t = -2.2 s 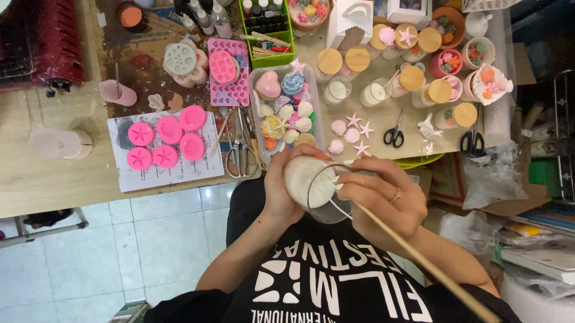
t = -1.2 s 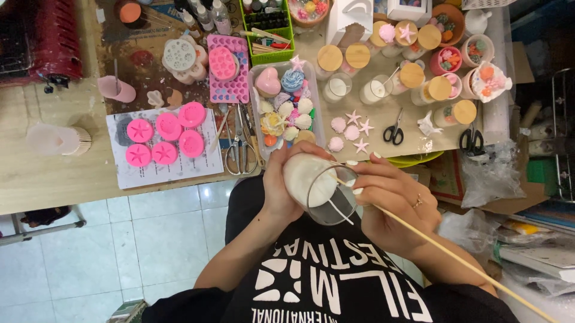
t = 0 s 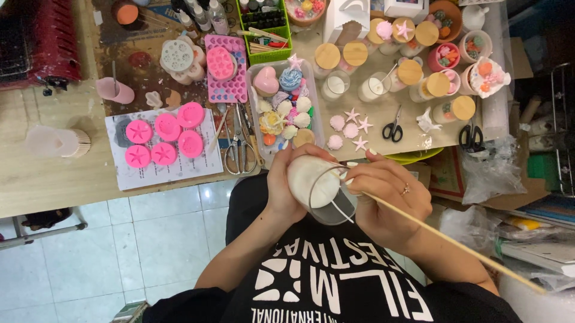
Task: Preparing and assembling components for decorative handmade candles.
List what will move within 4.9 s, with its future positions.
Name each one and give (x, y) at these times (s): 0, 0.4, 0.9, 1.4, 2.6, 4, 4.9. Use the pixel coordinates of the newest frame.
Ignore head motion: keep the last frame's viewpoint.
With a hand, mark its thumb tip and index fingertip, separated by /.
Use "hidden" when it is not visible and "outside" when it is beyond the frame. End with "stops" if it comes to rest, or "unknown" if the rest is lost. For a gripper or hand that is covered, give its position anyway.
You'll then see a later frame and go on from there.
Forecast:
long wooden skewer: (438, 234) (455, 230) (435, 215) (436, 241) (444, 240) (410, 255) (449, 250)
right hand: (357, 173)/(357, 179) (360, 171)/(363, 179) (355, 171)/(353, 179) (361, 172)/(353, 179) (358, 173)/(358, 181) (351, 180)/(346, 185) (361, 185)/(359, 189)

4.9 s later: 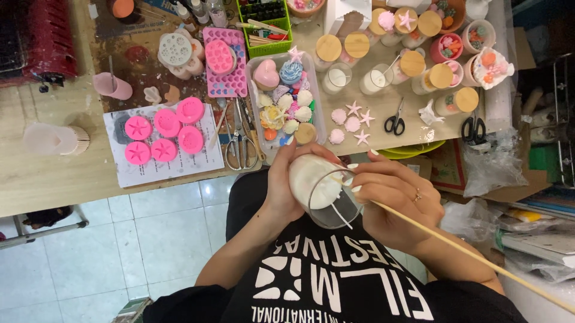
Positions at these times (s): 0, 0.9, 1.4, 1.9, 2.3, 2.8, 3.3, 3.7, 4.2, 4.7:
long wooden skewer: (454, 244) (427, 254) (456, 239) (443, 229) (431, 240) (449, 248) (448, 239) (444, 247) (453, 238) (453, 221)
right hand: (363, 180)/(362, 185) (364, 179)/(357, 189) (367, 176)/(364, 183) (359, 170)/(354, 176) (357, 170)/(352, 176) (360, 173)/(355, 181) (363, 173)/(361, 180) stops

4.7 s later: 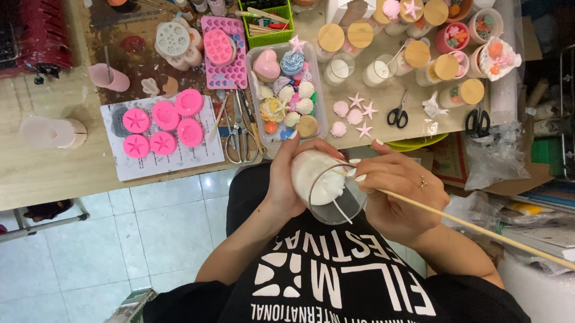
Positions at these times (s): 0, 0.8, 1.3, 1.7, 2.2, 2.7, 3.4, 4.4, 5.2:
glass jar candle with white wax and long wick: (327, 186) (326, 184) (325, 183) (324, 182) (323, 182) (311, 171) (219, 165) (146, 138) outside
long wooden skewer: (458, 221) (457, 237) (443, 235) (451, 223) (451, 236) (421, 195) hidden hidden hidden
left hand: (294, 132)/(334, 156) (292, 132)/(333, 154) (292, 132)/(332, 154) (289, 131)/(326, 151) (288, 130)/(329, 152) (278, 126)/(317, 142) (189, 152)/(222, 147) (106, 150)/(119, 115) outside
right hand: (363, 169)/(367, 175) (367, 166)/(362, 173) (360, 163)/(357, 169) (358, 166)/(359, 171) (361, 167)/(359, 171) (340, 158)/(343, 158) (308, 120)/(305, 115) (141, 177)/(137, 120) outside

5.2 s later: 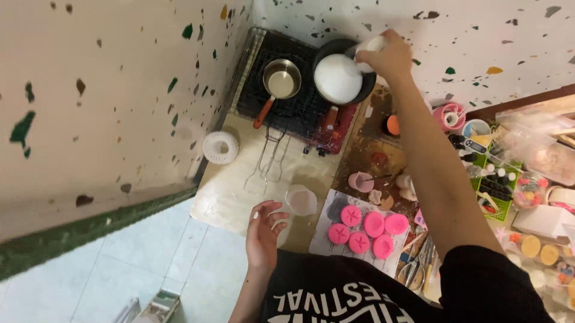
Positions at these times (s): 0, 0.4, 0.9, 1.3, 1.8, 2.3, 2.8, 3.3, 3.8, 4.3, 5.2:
glass jar candle with white wax and long wick: (367, 54) (363, 67) (385, 77) (420, 182) (452, 146) (468, 102) (417, 112) (395, 109) (456, 108) outside outside
left hand: (256, 214)/(270, 202) (267, 204)/(279, 184) (270, 198)/(274, 215) (304, 201)/(303, 183) (277, 164)/(295, 153) (330, 87)/(372, 86) (342, 83)/(407, 79) (365, 116)/(366, 90) (351, 73)/(342, 73) (401, 122)/(395, 123) outside
right hand: (359, 58)/(382, 36) (355, 75)/(376, 57) (401, 77)/(395, 72) (482, 135)/(461, 103) (504, 130)/(532, 91) (462, 114)/(540, 65) (408, 126)/(454, 84) (400, 109)/(439, 78) (457, 104)/(481, 88) outside/(562, 281) outside

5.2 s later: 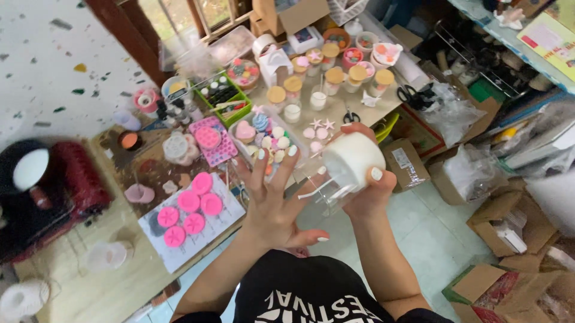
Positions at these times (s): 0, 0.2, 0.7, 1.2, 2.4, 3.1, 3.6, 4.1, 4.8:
glass jar candle with white wax and long wick: (344, 169) (369, 140) (401, 38) outside (347, 21) outside outside outside outside
crumpled white tissue: (370, 100) (370, 100) hidden hidden (367, 111) outside outside outside outside
left hand: (331, 236)/(320, 177) (347, 201)/(352, 152) (291, 132)/(295, 143) (326, 110)/(332, 117) (330, 20)/(340, 22) outside outside outside outside
right hand: (373, 171)/(346, 127) (402, 140)/(381, 102) (429, 42)/(394, 32) outside (368, 104)/(364, 102) outside outside outside outside

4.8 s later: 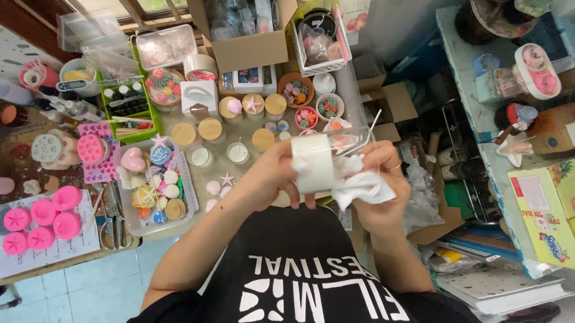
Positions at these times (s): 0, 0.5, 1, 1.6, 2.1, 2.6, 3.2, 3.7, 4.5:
glass jar candle with white wax and long wick: (328, 160) (335, 159) (317, 150) (331, 174) (332, 160) (326, 158) (325, 159) (326, 168) (316, 184)
crumpled white tissue: (361, 184) (375, 173) (391, 139) (359, 174) (357, 160) (351, 166) (384, 179) (360, 175) (391, 158)
left hand: (297, 163)/(328, 151) (327, 192)/(328, 130) (292, 164)/(317, 142) (318, 207)/(323, 148) (328, 191)/(319, 142) (308, 165)/(314, 152) (315, 175)/(315, 147) (313, 179)/(319, 165) (313, 218)/(300, 163)
right hand: (338, 188)/(346, 182) (357, 172)/(360, 170) (384, 142)/(404, 122) (399, 172)/(363, 171) (363, 174)/(349, 162) (344, 183)/(343, 172) (372, 184)/(392, 168) (340, 194)/(343, 181) (389, 155)/(392, 148)

